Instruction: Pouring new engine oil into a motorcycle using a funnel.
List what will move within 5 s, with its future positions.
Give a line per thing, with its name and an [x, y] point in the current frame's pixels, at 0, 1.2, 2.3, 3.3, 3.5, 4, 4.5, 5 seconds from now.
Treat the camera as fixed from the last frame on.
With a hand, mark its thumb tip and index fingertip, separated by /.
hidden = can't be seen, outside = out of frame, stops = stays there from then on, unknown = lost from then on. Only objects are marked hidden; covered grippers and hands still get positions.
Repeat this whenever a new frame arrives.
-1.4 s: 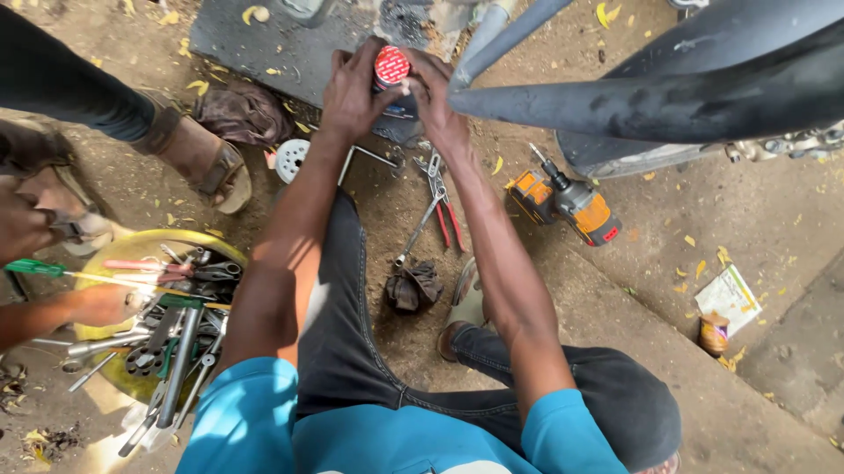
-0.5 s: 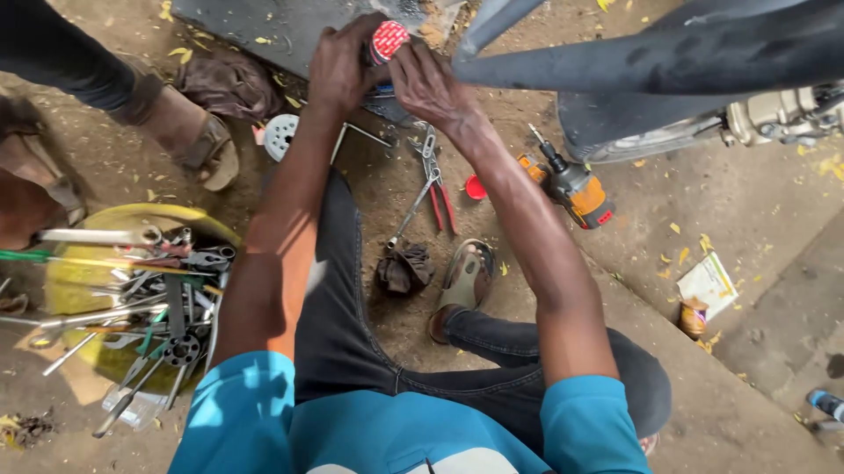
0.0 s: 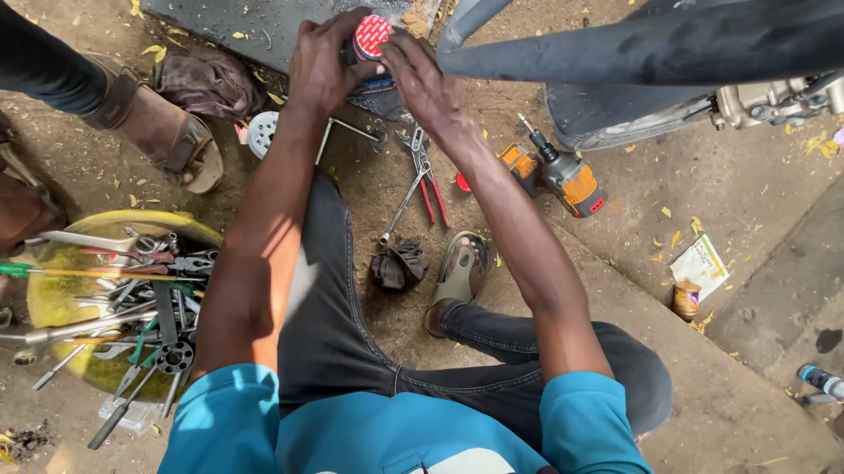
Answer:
dark grey engine oil bottle with red foil seal: [373, 68] [375, 64] [377, 65] [374, 61] [373, 61] [373, 61] [380, 66] [387, 56]
left hand: [373, 73]/[364, 13] [372, 64]/[367, 7] [377, 68]/[369, 8] [363, 63]/[366, 7] [368, 58]/[364, 4] [365, 61]/[365, 8] [365, 52]/[360, 12] [374, 53]/[375, 44]
right hand: [396, 59]/[385, 41] [390, 57]/[393, 56] [389, 57]/[390, 37] [389, 60]/[394, 55] [391, 62]/[395, 52] [387, 61]/[392, 52] [400, 61]/[402, 8] [383, 66]/[398, 4]

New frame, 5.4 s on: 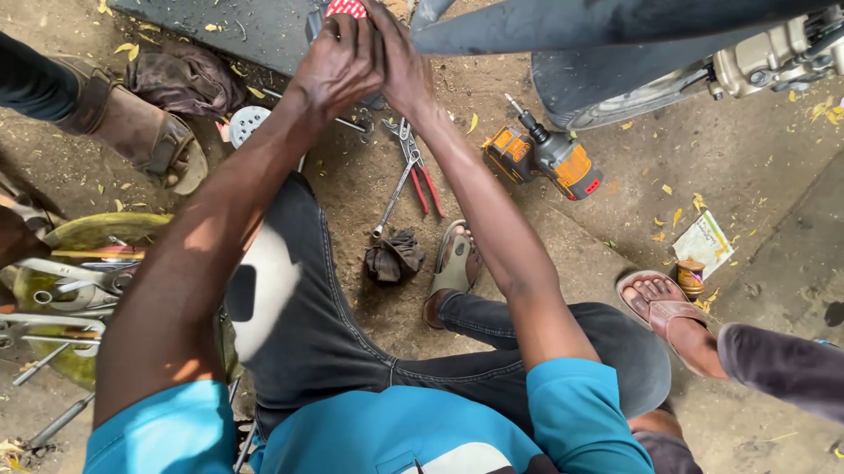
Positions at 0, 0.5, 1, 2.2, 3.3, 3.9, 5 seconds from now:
dark grey engine oil bottle with red foil seal: [356, 39] [360, 56] stops
left hand: [354, 54]/[349, 34] [341, 37]/[343, 20] [348, 54]/outside stops
right hand: [366, 42]/outside [355, 60]/outside [389, 49]/[367, 33] [376, 47]/[368, 30] [371, 45]/[363, 32] [374, 47]/[364, 32] [384, 36]/[367, 19]

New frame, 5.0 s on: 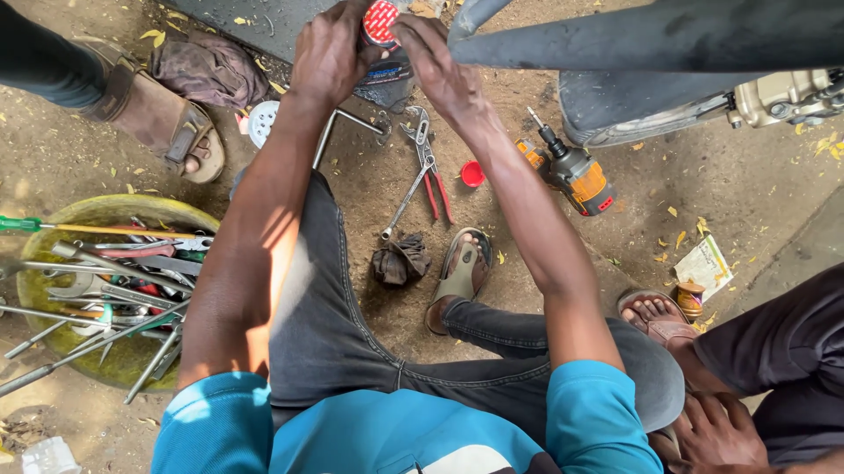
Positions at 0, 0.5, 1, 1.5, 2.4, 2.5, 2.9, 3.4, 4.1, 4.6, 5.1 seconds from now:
dark grey engine oil bottle with red foil seal: [382, 62] [380, 60] [386, 66] [386, 63] [384, 62] [382, 62] [380, 62] [385, 61] [368, 95] [382, 76] [398, 53]
left hand: [377, 54]/outside [379, 54]/outside [379, 59]/outside [380, 60]/outside [368, 59]/outside [369, 60]/outside [367, 60]/outside [381, 33]/[378, 3] unknown
right hand: [410, 41]/[395, 22] [406, 46]/[394, 31] [395, 53]/[407, 18] [397, 40]/[401, 22] [396, 40]/[399, 22] [393, 37]/[398, 23] [392, 30]/[396, 22] [378, 64]/[408, 10] [369, 69]/[386, 43] [368, 60]/[390, 22] [393, 45]/[414, 5]

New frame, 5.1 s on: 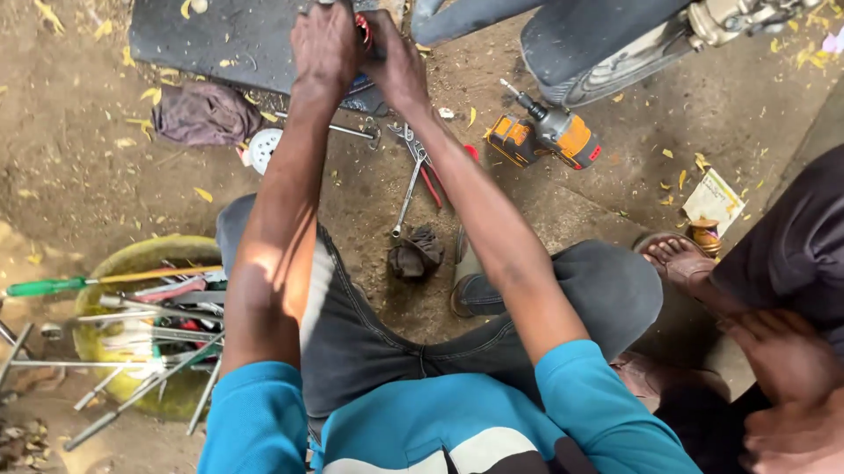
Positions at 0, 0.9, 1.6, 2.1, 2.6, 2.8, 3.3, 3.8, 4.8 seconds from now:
left hand: [348, 34]/[339, 15] [338, 12]/[332, 14] [328, 35]/[331, 11] [334, 44]/[352, 33] [337, 41]/[346, 35] [334, 36]/[335, 28] [334, 41]/[339, 37] [334, 30]/[345, 22] [339, 43]/[353, 20]
right hand: [354, 56]/[364, 16] [349, 52]/outside [350, 44]/[354, 26] [345, 65]/[364, 6] [334, 69]/[357, 0] [342, 64]/[357, 0] [344, 62]/outside [342, 63]/[365, 0] [352, 58]/outside

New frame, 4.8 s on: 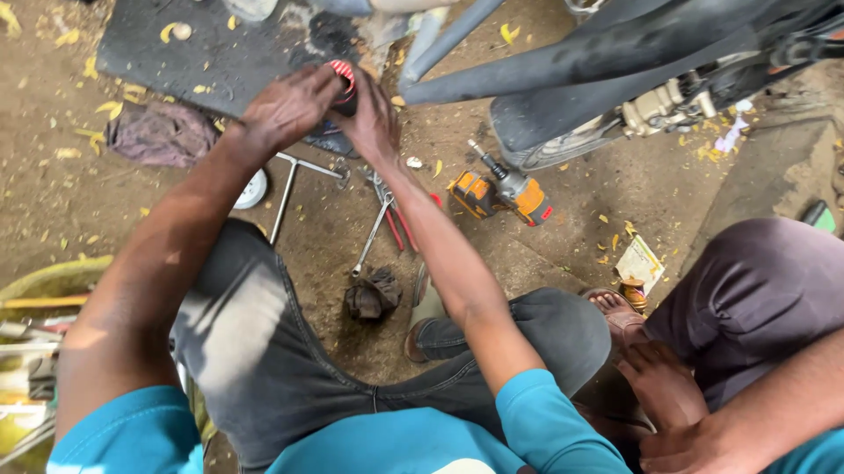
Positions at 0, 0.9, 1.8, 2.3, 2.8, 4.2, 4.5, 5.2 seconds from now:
left hand: [316, 100]/[332, 83] [323, 96]/[329, 83] [336, 79]/[332, 64] [337, 86]/[329, 63] [324, 90]/[318, 73] [335, 98]/[319, 78] [338, 78]/[325, 75] [293, 65]/[304, 60]
right hand: [326, 114]/[352, 63] [345, 103]/[353, 59] [345, 91]/[350, 58] [335, 93]/[345, 53] [334, 101]/[345, 63] [318, 110]/[350, 60] [324, 104]/[345, 63] [312, 115]/[339, 55]

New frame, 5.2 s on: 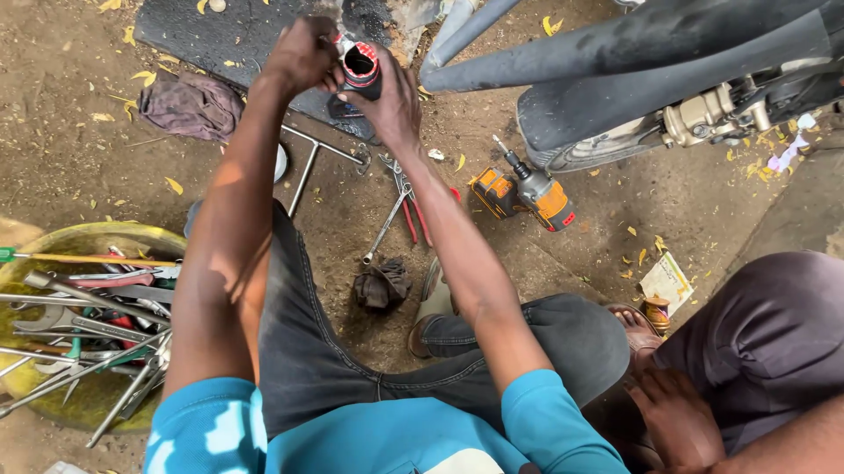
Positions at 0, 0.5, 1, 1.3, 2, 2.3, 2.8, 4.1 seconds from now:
dark grey engine oil bottle with red foil seal: [353, 90] [353, 94] [346, 107] [337, 154] [294, 161] [334, 177] [362, 194] [452, 115]
left hand: [328, 50]/[340, 45] [321, 104]/[317, 62] [312, 151]/[318, 66] [336, 188]/[306, 107] [337, 206]/[251, 166] [317, 192]/[282, 169] [413, 237]/[319, 238] [417, 157]/[387, 122]
right hand: [344, 102]/[376, 43] [360, 115]/[376, 59] [349, 137]/[367, 80] [349, 178]/[361, 115] [278, 255]/[384, 155] [246, 264]/[411, 183] [325, 238]/[436, 205] outside

